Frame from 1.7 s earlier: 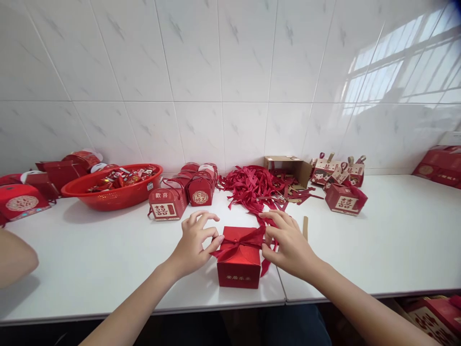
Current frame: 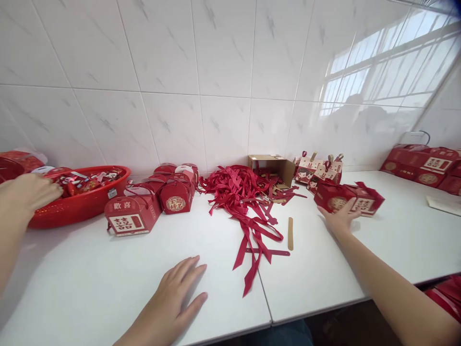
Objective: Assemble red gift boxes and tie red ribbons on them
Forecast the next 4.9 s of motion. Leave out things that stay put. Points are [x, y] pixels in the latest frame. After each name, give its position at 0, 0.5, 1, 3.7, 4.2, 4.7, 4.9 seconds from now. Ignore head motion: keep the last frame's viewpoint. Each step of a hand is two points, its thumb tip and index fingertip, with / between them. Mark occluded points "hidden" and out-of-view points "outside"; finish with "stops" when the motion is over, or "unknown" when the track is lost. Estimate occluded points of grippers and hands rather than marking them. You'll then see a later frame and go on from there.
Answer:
red gift box with cord handle: [176, 197] [176, 197] [176, 197] [173, 198] [201, 219] [204, 223] [205, 223]
red ribbon: hidden hidden hidden hidden [245, 218] [239, 226] [239, 227]
left hand: [200, 295]/[205, 268] [203, 300]/[207, 267] [206, 305]/[209, 268] [178, 184]/[172, 184] [194, 194]/[196, 195] [193, 211]/[197, 200] [193, 211]/[196, 198]
right hand: [317, 204]/[354, 201] [300, 220]/[306, 210] [280, 277]/[274, 279] unknown

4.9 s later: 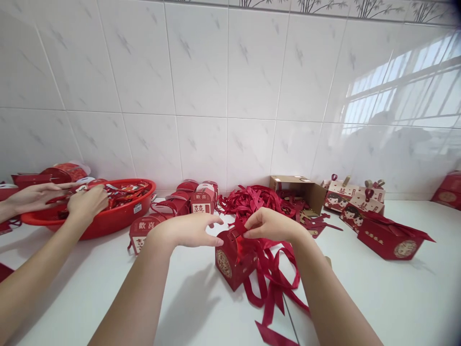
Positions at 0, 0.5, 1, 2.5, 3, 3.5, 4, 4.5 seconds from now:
red gift box with cord handle: [236, 259] [237, 259] [242, 256] hidden [229, 246] [234, 253] stops
red ribbon: [277, 269] [277, 265] [276, 261] [269, 253] [268, 254] [267, 254] [265, 250] [262, 245]
left hand: [222, 241]/[224, 222] [242, 250]/[228, 245] [249, 237]/[233, 248] unknown
right hand: [248, 240]/[252, 245] [271, 222]/[282, 232] [267, 231]/[269, 235] [252, 230]/[253, 244] [247, 227]/[254, 240] [249, 232]/[261, 240] [250, 230]/[265, 234] [249, 227]/[253, 227]

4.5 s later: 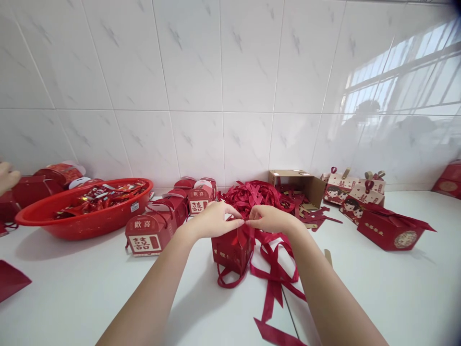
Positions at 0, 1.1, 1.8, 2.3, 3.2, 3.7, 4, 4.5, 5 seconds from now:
red gift box with cord handle: [233, 249] [235, 244] [242, 251] [245, 254] [245, 252] [244, 253] [252, 257] [252, 260] [252, 260]
red ribbon: [259, 240] [262, 228] [263, 243] [263, 246] [245, 227] [246, 228] [253, 231] stops
left hand: [244, 221]/[244, 220] [225, 218]/[226, 213] [227, 231]/[228, 217] [235, 224]/[231, 231] unknown
right hand: [246, 223]/[250, 222] [261, 190]/[264, 194] [236, 219]/[246, 222] [233, 223]/[242, 228] [268, 226]/[276, 232] [265, 238]/[262, 232] [277, 235]/[271, 231] [283, 243]/[281, 243] [274, 223]/[274, 239]

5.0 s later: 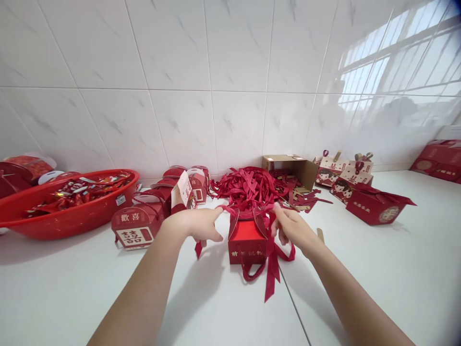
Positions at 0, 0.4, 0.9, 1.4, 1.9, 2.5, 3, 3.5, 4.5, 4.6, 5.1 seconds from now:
red ribbon: [248, 214] [248, 214] [247, 212] [255, 209] [253, 215] [254, 214] [256, 213] [253, 214] [253, 224] [254, 225] [250, 224]
left hand: [223, 242]/[227, 221] [240, 187]/[238, 193] [233, 167]/[231, 167] [234, 157]/[232, 157] [235, 149]/[230, 151] [254, 157]/[247, 158] [261, 163]/[248, 164] [241, 163]/[234, 159] [172, 220]/[170, 195] [175, 225]/[173, 208] [226, 218]/[221, 224]
right hand: [269, 207]/[270, 223] [277, 194]/[275, 197] [265, 157]/[266, 160] [278, 147]/[275, 151] [276, 144]/[275, 149] [262, 157]/[264, 161] [260, 157]/[258, 164] [263, 171]/[248, 175] [321, 216]/[319, 220] [322, 217]/[319, 217] [267, 217]/[268, 227]

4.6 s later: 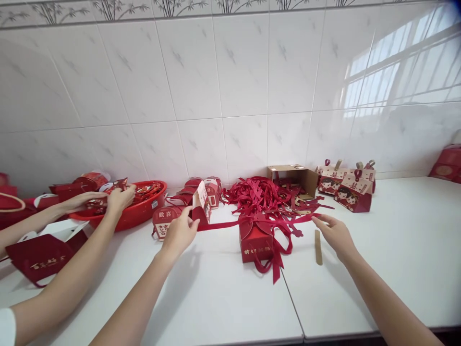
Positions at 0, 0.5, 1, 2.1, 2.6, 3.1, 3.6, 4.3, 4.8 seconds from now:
red gift box with cord handle: [256, 242] [256, 242] [256, 242] [257, 243] [258, 249] [263, 255] [253, 250] stops
red ribbon: [255, 221] [252, 220] [252, 221] [254, 226] [254, 231] [255, 227] [252, 225] stops
left hand: [197, 219]/[195, 207] [234, 215]/[230, 220] [235, 216]/[237, 233] [237, 219]/[230, 237] [235, 227]/[229, 237] [248, 225]/[250, 230] [245, 228]/[252, 234] [245, 229]/[248, 233] [245, 226]/[242, 235]
right hand: [312, 216]/[312, 217] [264, 214]/[267, 224] [269, 214]/[278, 230] [271, 216]/[281, 236] [274, 225]/[281, 230] [270, 217]/[269, 224] [254, 229]/[254, 232] [256, 233]/[257, 235] [262, 227]/[264, 231]

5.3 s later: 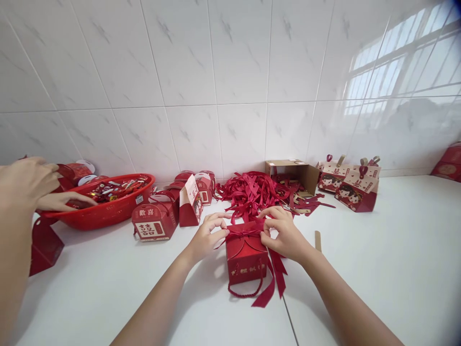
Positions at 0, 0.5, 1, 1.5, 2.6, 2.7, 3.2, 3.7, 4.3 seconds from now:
red gift box with cord handle: [246, 259] [247, 253] [244, 252] [241, 252] [251, 260] [251, 259] [243, 254] [340, 194] [395, 209]
red ribbon: [245, 231] [246, 229] [245, 229] [247, 227] [243, 233] [243, 234] [244, 232] [347, 183] [404, 195]
left hand: [228, 230]/[223, 237] [228, 230]/[223, 237] [227, 224]/[222, 238] [232, 224]/[230, 232] [241, 239]/[241, 221] [241, 241]/[241, 222] [234, 226]/[231, 223] [231, 223]/[228, 221] [269, 279]/[271, 266]
right hand: [264, 233]/[270, 240] [268, 232]/[274, 238] [267, 233]/[270, 241] [272, 219]/[277, 224] [251, 236]/[253, 240] [249, 235]/[252, 240] [261, 269]/[257, 212] [318, 196]/[363, 194] [261, 225]/[267, 216]

